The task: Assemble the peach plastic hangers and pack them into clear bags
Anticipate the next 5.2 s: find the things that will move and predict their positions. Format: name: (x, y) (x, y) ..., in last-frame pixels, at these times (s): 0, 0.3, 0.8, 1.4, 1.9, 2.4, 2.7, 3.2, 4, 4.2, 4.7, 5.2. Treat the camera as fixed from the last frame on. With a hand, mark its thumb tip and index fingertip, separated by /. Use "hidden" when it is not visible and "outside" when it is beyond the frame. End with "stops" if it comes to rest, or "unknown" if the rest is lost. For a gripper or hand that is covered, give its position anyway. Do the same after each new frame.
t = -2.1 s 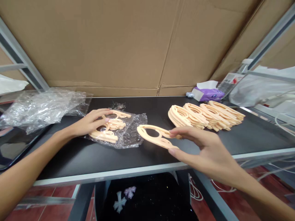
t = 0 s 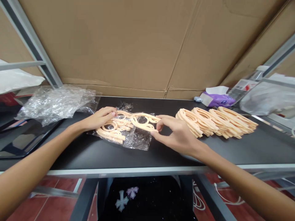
peach folding hanger: (145, 122) (145, 121) (142, 123) (134, 121) (128, 121) (123, 118) (124, 118) (125, 118) (133, 118) (134, 119) (128, 120) (131, 120)
left hand: (116, 113)/(116, 118) (116, 113)/(116, 119) (116, 113)/(118, 114) (117, 114)/(121, 113) (117, 114)/(122, 112) (119, 116)/(123, 112) (119, 119)/(122, 113) (118, 120)/(122, 113) (121, 152)/(122, 155) (110, 143)/(109, 151) (111, 146)/(121, 138) (102, 161)/(118, 142)
right hand: (155, 131)/(159, 133) (156, 130)/(159, 133) (153, 132)/(159, 134) (143, 131)/(144, 131) (140, 131)/(142, 135) (134, 121)/(137, 128) (139, 122)/(140, 127) (156, 124)/(144, 122) (148, 122)/(148, 125) (143, 122)/(143, 124) (138, 124)/(136, 122) (142, 123)/(137, 120)

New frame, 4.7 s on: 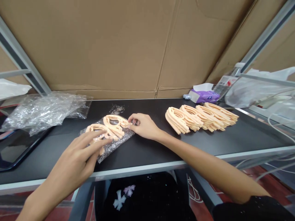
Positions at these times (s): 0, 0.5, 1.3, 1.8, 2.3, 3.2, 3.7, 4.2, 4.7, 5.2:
peach folding hanger: (115, 123) (118, 123) (118, 122) (120, 122) (125, 113) (124, 103) stops
clear bag with peach hangers: (108, 134) (109, 133) (109, 130) (112, 131) (118, 116) (116, 105) stops
left hand: (102, 150)/(112, 141) (94, 165)/(109, 145) (127, 160)/(132, 135) (119, 157)/(127, 135) (111, 125)/(119, 119) (131, 121)/(138, 114) (138, 130)/(144, 125) (138, 130)/(143, 126) stops
right hand: (130, 126)/(128, 124) (133, 124)/(128, 122) (133, 126)/(129, 125) (136, 125)/(132, 124) (147, 116)/(143, 115) (180, 124)/(183, 125) (181, 126)/(187, 120) (183, 127)/(190, 124) (184, 130)/(192, 129) (185, 129)/(190, 128)

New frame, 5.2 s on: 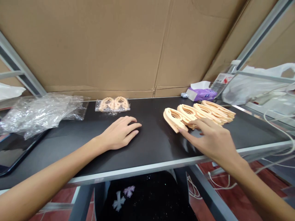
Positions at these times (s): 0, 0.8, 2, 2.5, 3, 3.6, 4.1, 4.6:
peach folding hanger: (175, 118) (148, 129) (123, 131) (122, 127) (122, 129) (122, 128) (120, 130) (117, 132)
left hand: (137, 131)/(140, 127) (135, 125)/(138, 123) (121, 133)/(119, 127) (115, 129)/(117, 128) (117, 128)/(116, 129) (116, 127)/(114, 128) (116, 129)/(113, 130) (112, 129)/(110, 130)
right hand: (183, 128)/(188, 126) (152, 138)/(156, 135) (141, 130)/(142, 134) (142, 127)/(142, 132) (144, 126)/(141, 128) (143, 125)/(141, 128) (145, 126)/(141, 130) (147, 127)/(142, 132)

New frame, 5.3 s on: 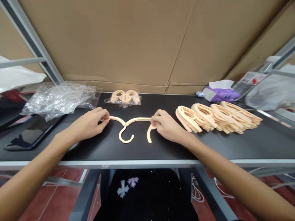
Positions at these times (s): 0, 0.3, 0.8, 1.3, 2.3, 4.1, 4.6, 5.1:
peach folding hanger: (126, 124) (127, 123) (128, 123) (127, 123) (131, 122) (140, 123) (143, 122) (150, 121)
clear plastic bag: hidden hidden hidden hidden hidden hidden (71, 93) (104, 104)
bunch of clear plastic bags: (59, 100) (59, 100) (59, 100) (59, 100) (59, 100) (59, 100) (67, 95) (100, 106)
left hand: (109, 120)/(108, 122) (108, 120)/(106, 122) (101, 124)/(96, 125) (88, 123)/(92, 124) (117, 123)/(117, 119) unknown
right hand: (158, 123)/(155, 129) (158, 122)/(155, 128) (154, 123)/(155, 127) (157, 124)/(157, 126) (152, 123)/(151, 121) (143, 134)/(145, 126) (148, 130)/(147, 121) (157, 129)/(156, 120)

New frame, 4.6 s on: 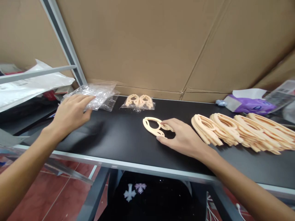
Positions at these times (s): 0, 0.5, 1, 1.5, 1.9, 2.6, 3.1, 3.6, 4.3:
peach folding hanger: (156, 127) (164, 127) (163, 127) (163, 126) (163, 127) (169, 126) (169, 125) (166, 131) (166, 133)
clear plastic bag: (94, 95) (120, 106) (84, 59) (96, 88) (80, 57) (127, 115) (130, 132) (131, 135) (130, 136)
bunch of clear plastic bags: (91, 97) (118, 108) (80, 64) (93, 96) (99, 100) stops
left hand: (92, 107)/(94, 98) (115, 120)/(120, 112) (85, 86)/(80, 70) (99, 90)/(95, 83) (84, 63)/(77, 56) (113, 100)/(112, 101) (118, 116)/(115, 100) (135, 146)/(138, 121) (128, 134)/(132, 115)
right hand: (161, 136)/(160, 126) (170, 136)/(170, 127) (170, 136)/(169, 128) (170, 136)/(169, 128) (171, 136)/(169, 129) (173, 134)/(174, 128) (176, 134)/(175, 122) (174, 139)/(171, 127) (176, 141)/(170, 128)

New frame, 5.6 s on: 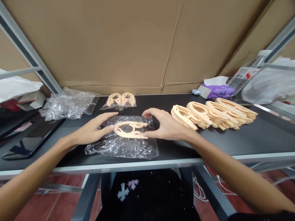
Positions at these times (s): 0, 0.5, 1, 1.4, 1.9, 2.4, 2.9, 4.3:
peach folding hanger: (130, 130) (126, 128) (119, 127) (118, 128) (117, 125) stops
left hand: (115, 126)/(117, 113) (110, 119)/(114, 114) (111, 124)/(115, 115) (111, 125)/(117, 116) (112, 127)/(117, 118) stops
right hand: (145, 134)/(142, 119) (140, 137)/(141, 125) (133, 134)/(131, 122) (131, 139)/(129, 122) (129, 132)/(133, 122) (176, 119)/(178, 117) (185, 127)/(190, 121) (190, 126)/(194, 110)

